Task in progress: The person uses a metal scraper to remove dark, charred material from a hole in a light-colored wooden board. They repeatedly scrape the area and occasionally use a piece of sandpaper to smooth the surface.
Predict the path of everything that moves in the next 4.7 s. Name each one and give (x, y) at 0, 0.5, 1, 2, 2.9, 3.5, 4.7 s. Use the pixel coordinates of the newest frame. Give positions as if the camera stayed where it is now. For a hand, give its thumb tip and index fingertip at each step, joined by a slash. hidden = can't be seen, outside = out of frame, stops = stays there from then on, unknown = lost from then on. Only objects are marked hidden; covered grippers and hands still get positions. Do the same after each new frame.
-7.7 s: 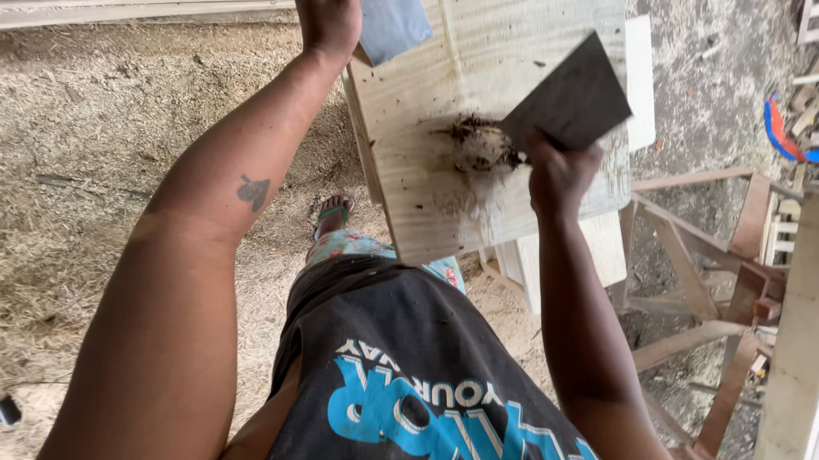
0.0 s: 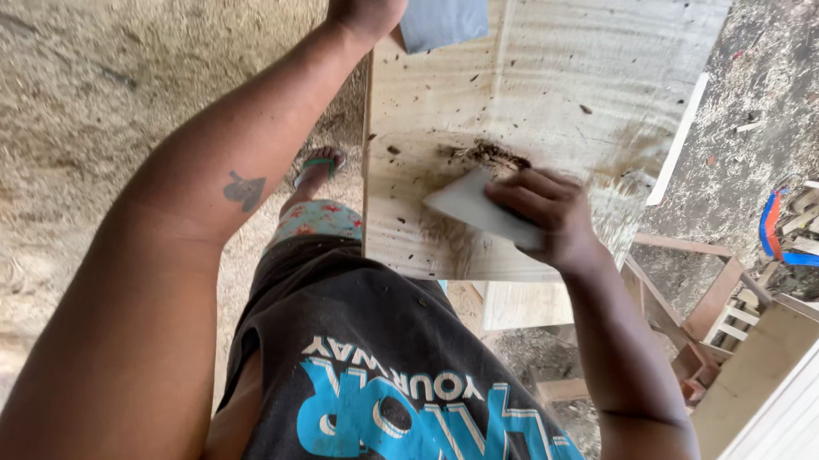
gray metal scraper: (484, 207) (569, 156) (556, 132) (591, 184) (554, 194) (549, 201) (496, 232)
dark blue-steel scraper: hidden hidden hidden outside (426, 19) hidden (485, 145)
right hand: (492, 205)/(493, 188) (548, 168)/(566, 157) (535, 175)/(538, 165) (567, 201)/(555, 205) (521, 183)/(509, 180) (535, 182)/(528, 168) (489, 254)/(506, 252)

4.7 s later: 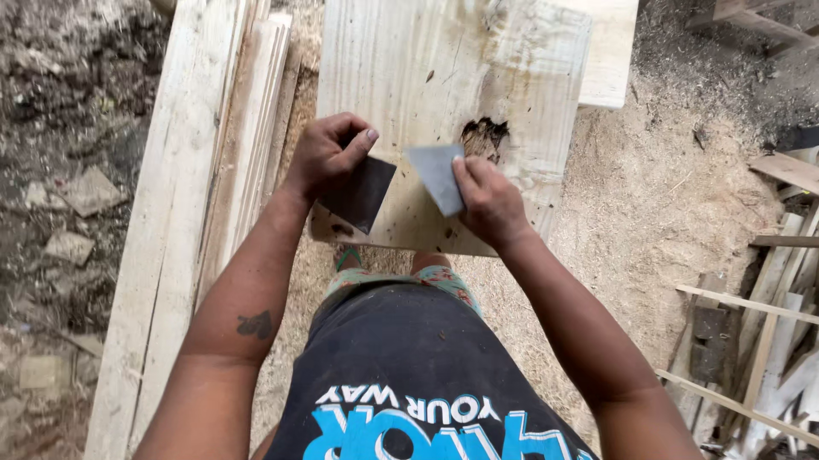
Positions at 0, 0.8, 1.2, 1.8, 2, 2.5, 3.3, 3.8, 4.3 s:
gray metal scraper: (438, 175) (509, 145) (386, 153) (519, 160) (525, 161) (473, 140) (506, 145) (524, 146) (517, 188)
dark blue-steel scraper: (360, 193) (342, 203) (310, 230) (356, 207) (362, 206) (361, 207) (364, 216) stops
left hand: (372, 140)/(369, 144) (353, 155)/(351, 156) (307, 179)/(307, 182) (359, 155)/(359, 159) (365, 153)/(366, 158) (358, 152)/(359, 158) (360, 160)/(359, 168) stops
right hand: (458, 183)/(459, 164) (487, 158)/(480, 163) (415, 187)/(415, 187) (498, 175)/(494, 171) (500, 169)/(493, 172) (467, 165)/(472, 159) (487, 176)/(487, 168) (508, 173)/(501, 170) (501, 202)/(506, 183)

